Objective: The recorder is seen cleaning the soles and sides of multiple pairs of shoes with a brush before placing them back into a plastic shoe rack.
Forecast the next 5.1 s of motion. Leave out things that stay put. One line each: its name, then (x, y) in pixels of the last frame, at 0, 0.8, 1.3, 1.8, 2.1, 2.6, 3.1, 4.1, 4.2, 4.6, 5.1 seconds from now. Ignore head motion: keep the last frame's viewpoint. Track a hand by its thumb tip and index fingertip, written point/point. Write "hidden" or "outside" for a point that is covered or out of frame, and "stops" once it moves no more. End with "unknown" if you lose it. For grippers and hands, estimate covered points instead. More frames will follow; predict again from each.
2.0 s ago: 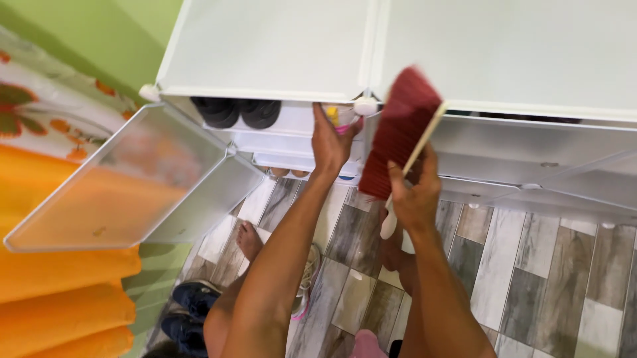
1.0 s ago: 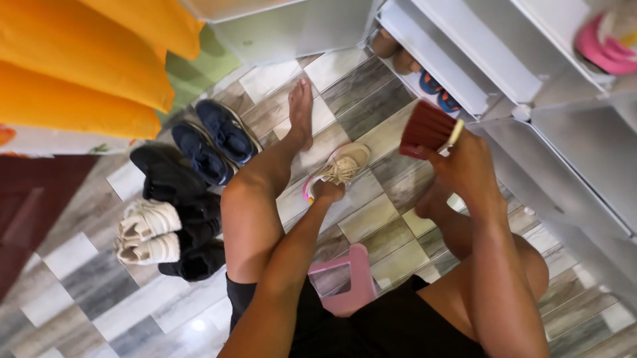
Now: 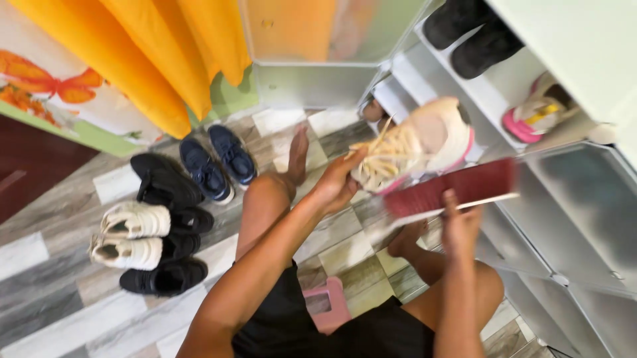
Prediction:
red-bristled hand brush with white handle: (448, 193) (416, 241) (470, 227) (417, 220) (388, 203) (349, 193) (387, 176) (433, 205) (426, 198) (418, 186) (380, 206)
cream sneaker with pink sole: (416, 147) (389, 184) (385, 187) (367, 177) (367, 177) (358, 167) (347, 168) (346, 168) (352, 165) (376, 164) (407, 159)
left hand: (357, 152)/(374, 151) (373, 198)/(387, 186) (378, 192)/(384, 198) (381, 198)/(386, 194) (382, 211)/(383, 202) (360, 197)/(359, 195) (361, 198)/(372, 185) (366, 188)/(367, 186) (363, 181)/(367, 186) (325, 162)/(366, 165) (316, 143)/(359, 146)
right hand: (449, 194)/(470, 182) (440, 208)/(432, 208) (477, 223)/(513, 208) (405, 237)/(441, 213) (392, 233)/(422, 205) (371, 223)/(389, 187) (409, 208)/(429, 175) (417, 221)/(449, 202) (412, 222)/(439, 203) (413, 214)/(447, 198) (388, 236)/(406, 210)

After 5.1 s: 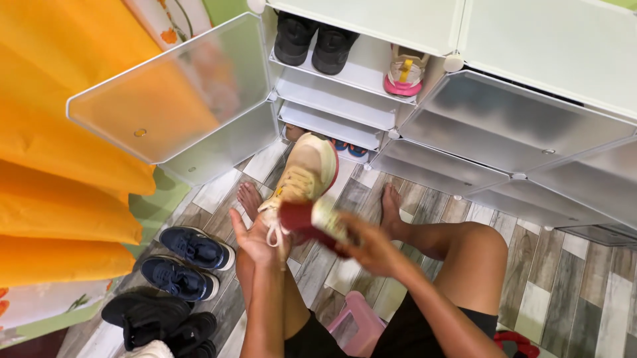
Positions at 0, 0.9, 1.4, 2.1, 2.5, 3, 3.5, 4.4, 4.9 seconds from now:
red-bristled hand brush with white handle: (317, 222) (312, 223) (310, 194) (361, 185) (356, 184) (325, 150) (346, 221) (347, 250) (360, 247)
cream sneaker with pink sole: (304, 179) (289, 181) (291, 182) (299, 190) (304, 183) (283, 179) (278, 186) (338, 187) (337, 175)
left hand: (227, 211)/(270, 183) (218, 219)/(245, 187) (245, 215)/(279, 194) (261, 217)/(289, 199) (247, 211)/(277, 191) (255, 197)/(272, 186) (248, 201)/(267, 188) (282, 194)/(313, 193) (334, 235)/(325, 220)
right hand: (339, 242)/(339, 211) (333, 247)/(334, 219) (339, 220)/(333, 207) (353, 209)/(370, 181) (347, 206)/(362, 182) (318, 185)/(335, 150) (344, 227)/(352, 195) (352, 215)/(346, 201) (355, 190)/(344, 196)

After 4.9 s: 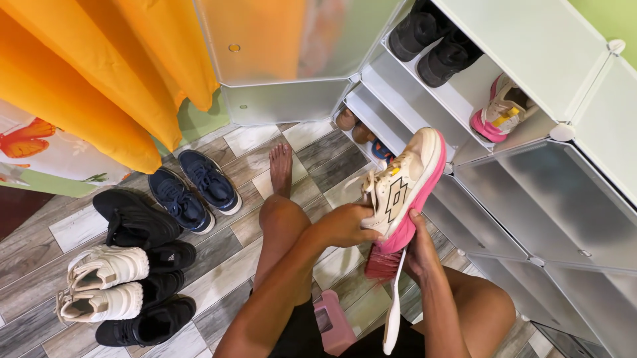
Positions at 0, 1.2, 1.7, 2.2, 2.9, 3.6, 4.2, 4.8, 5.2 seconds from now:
red-bristled hand brush with white handle: (388, 264) (378, 204) (393, 206) (390, 240) (397, 235) (366, 299) (470, 243) (424, 237) (430, 234)
cream sneaker with pink sole: (406, 189) (353, 178) (347, 187) (354, 199) (357, 206) (406, 237) (378, 212) (378, 221) (370, 225)
left hand: (382, 240)/(376, 222) (310, 176)/(355, 168) (325, 178)/(353, 175) (337, 184)/(340, 181) (344, 189)/(348, 186) (380, 258)/(380, 248) (366, 207)/(358, 220) (366, 212)/(364, 219) (363, 212)/(355, 219)
right hand: (414, 211)/(393, 210) (374, 227)/(394, 209) (386, 231)/(417, 207) (399, 234)/(417, 214) (406, 235)/(425, 217) (431, 246)/(405, 232) (489, 246)/(517, 230) (434, 235)/(456, 217) (445, 235)/(462, 215)

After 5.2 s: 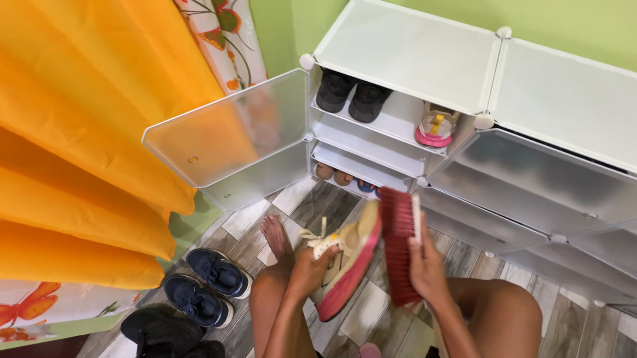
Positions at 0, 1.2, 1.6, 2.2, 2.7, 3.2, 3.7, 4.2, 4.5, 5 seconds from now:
red-bristled hand brush with white handle: (401, 244) (372, 262) (363, 274) (377, 270) (350, 282) (382, 268) (397, 240) (389, 248) (379, 244) (393, 248)
cream sneaker with pink sole: (346, 257) (334, 240) (330, 236) (323, 226) (311, 221) (321, 229) (342, 241) (344, 241) (340, 248) (341, 239)
left hand: (334, 248)/(332, 256) (323, 236)/(323, 251) (317, 233)/(318, 247) (308, 229)/(313, 236) (292, 224)/(302, 224) (294, 229)/(307, 227) (317, 235)/(328, 234) (320, 234)/(333, 236) (328, 238)/(334, 245) (328, 240)/(332, 249)
right hand: (413, 240)/(422, 214) (377, 262)/(390, 240) (370, 270)/(382, 247) (383, 266)/(394, 242) (357, 298)/(360, 278) (386, 267)/(400, 244) (402, 248)/(421, 224) (398, 242)/(410, 220) (389, 249)/(401, 222) (397, 240)/(411, 217)

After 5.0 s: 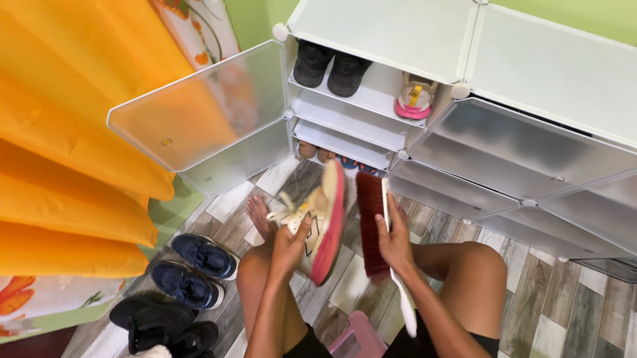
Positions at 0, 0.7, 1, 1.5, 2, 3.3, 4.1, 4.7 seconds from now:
red-bristled hand brush with white handle: (374, 224) (428, 137) (419, 136) (389, 133) (388, 110) (383, 120) (357, 126) (361, 131)
cream sneaker with pink sole: (322, 219) (372, 118) (362, 95) (376, 99) (371, 111) (369, 95) stops
left hand: (309, 222)/(313, 230) (368, 129)/(355, 125) (381, 98)/(379, 93) (371, 136)/(340, 93) (370, 145)/(364, 95) (362, 130)/(361, 77) (340, 89)/(328, 58) (343, 94)/(336, 61)
right hand: (378, 216)/(391, 192) (426, 149)/(437, 127) (422, 148)/(429, 131) (391, 149)/(395, 127) (393, 124)/(401, 99) (392, 135)/(401, 105) (366, 142)/(366, 105) (364, 146)/(370, 115)

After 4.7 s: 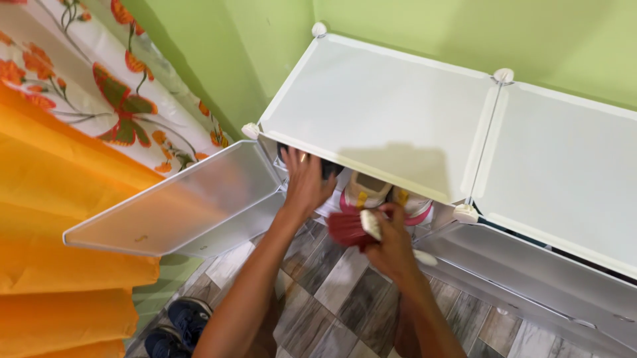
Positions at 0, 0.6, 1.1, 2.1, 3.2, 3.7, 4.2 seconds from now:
red-bristled hand brush with white handle: (356, 228) (395, 205) (384, 206) (459, 228) (413, 216) (360, 236) (329, 285)
cream sneaker with pink sole: (364, 194) (363, 197) (368, 183) (362, 182) (374, 179) stops
left hand: (338, 179)/(327, 145) (362, 220)/(346, 184) (373, 202)/(352, 165) (415, 212)/(352, 176) (366, 178)/(296, 147) (335, 297)/(322, 267) (345, 317)/(328, 265)
right hand: (361, 244)/(367, 211) (393, 220)/(416, 184) (394, 224)/(408, 190) (442, 215)/(459, 205) (401, 222)/(412, 205) (350, 235)/(365, 210) (318, 285)/(326, 258)

